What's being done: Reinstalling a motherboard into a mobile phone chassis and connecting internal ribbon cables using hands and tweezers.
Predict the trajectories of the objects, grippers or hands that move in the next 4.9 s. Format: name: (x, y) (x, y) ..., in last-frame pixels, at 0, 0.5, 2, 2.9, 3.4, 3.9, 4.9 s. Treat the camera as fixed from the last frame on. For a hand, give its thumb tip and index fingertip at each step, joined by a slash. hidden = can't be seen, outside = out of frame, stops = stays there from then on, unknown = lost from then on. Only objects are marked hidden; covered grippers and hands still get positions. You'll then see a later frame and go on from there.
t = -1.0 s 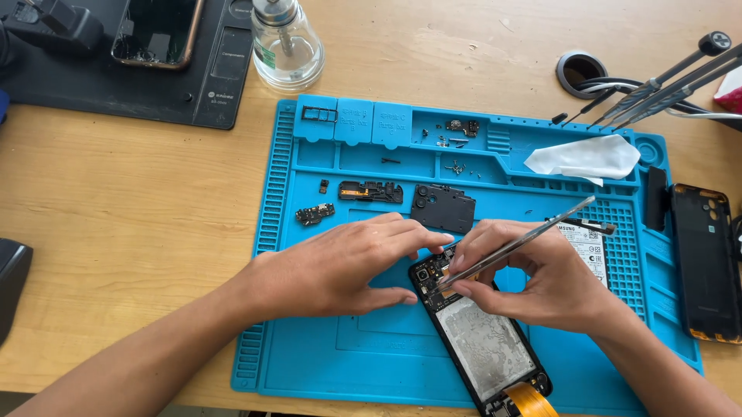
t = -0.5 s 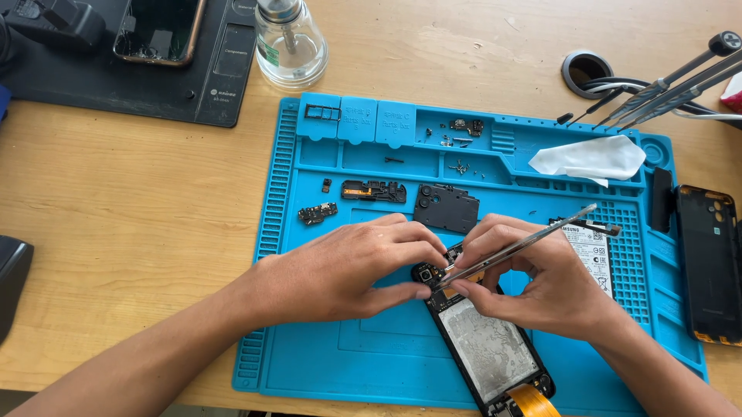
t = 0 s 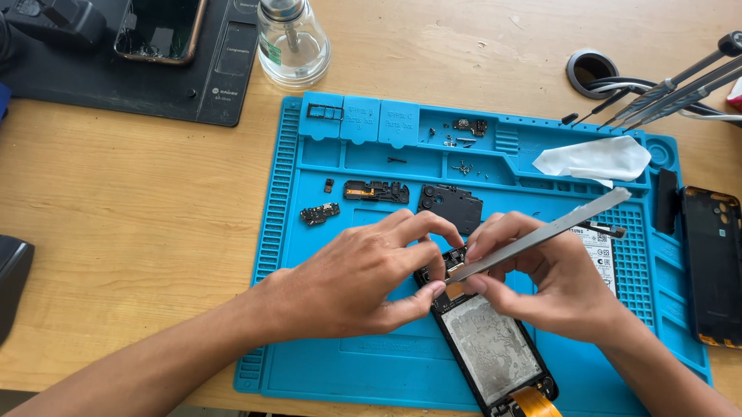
metal tweezers: (537, 236) (541, 240) (545, 254) (530, 254) (527, 256) (524, 250) (534, 252)
left hand: (435, 291)/(427, 283) (442, 276)/(441, 278) (446, 301)/(452, 297) (419, 307)/(460, 241) stops
right hand: (470, 286)/(467, 260) (480, 270)/(482, 268) (479, 282)/(480, 282) (463, 281)/(466, 284) (468, 298)/(466, 279) (468, 289)/(464, 273) (469, 292)/(472, 281)

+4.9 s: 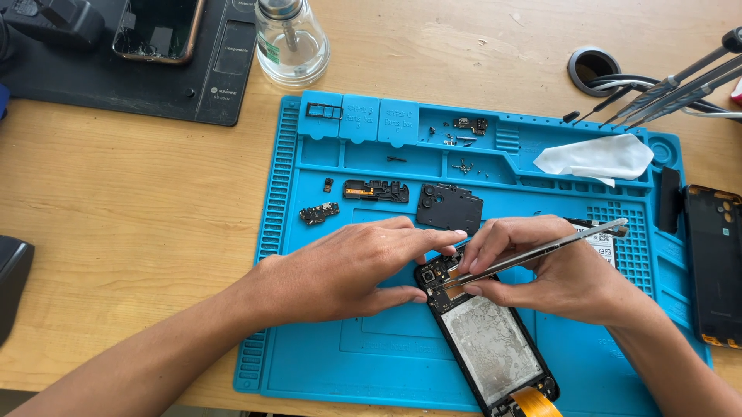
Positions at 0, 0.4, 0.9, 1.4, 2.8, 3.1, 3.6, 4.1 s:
metal tweezers: (534, 251) (534, 253) (532, 255) (530, 251) (524, 235) stops
left hand: (420, 306)/(459, 239) (420, 305)/(459, 240) (419, 305)/(459, 239) (422, 304)/(459, 239) (423, 300)/(444, 281) (424, 300)/(448, 279) (424, 301)/(448, 278) (420, 304)/(448, 268)
right hand: (469, 292)/(472, 280) (468, 293)/(474, 279) (465, 296)/(469, 285) (466, 281)/(469, 279) (470, 264)/(464, 267) stops

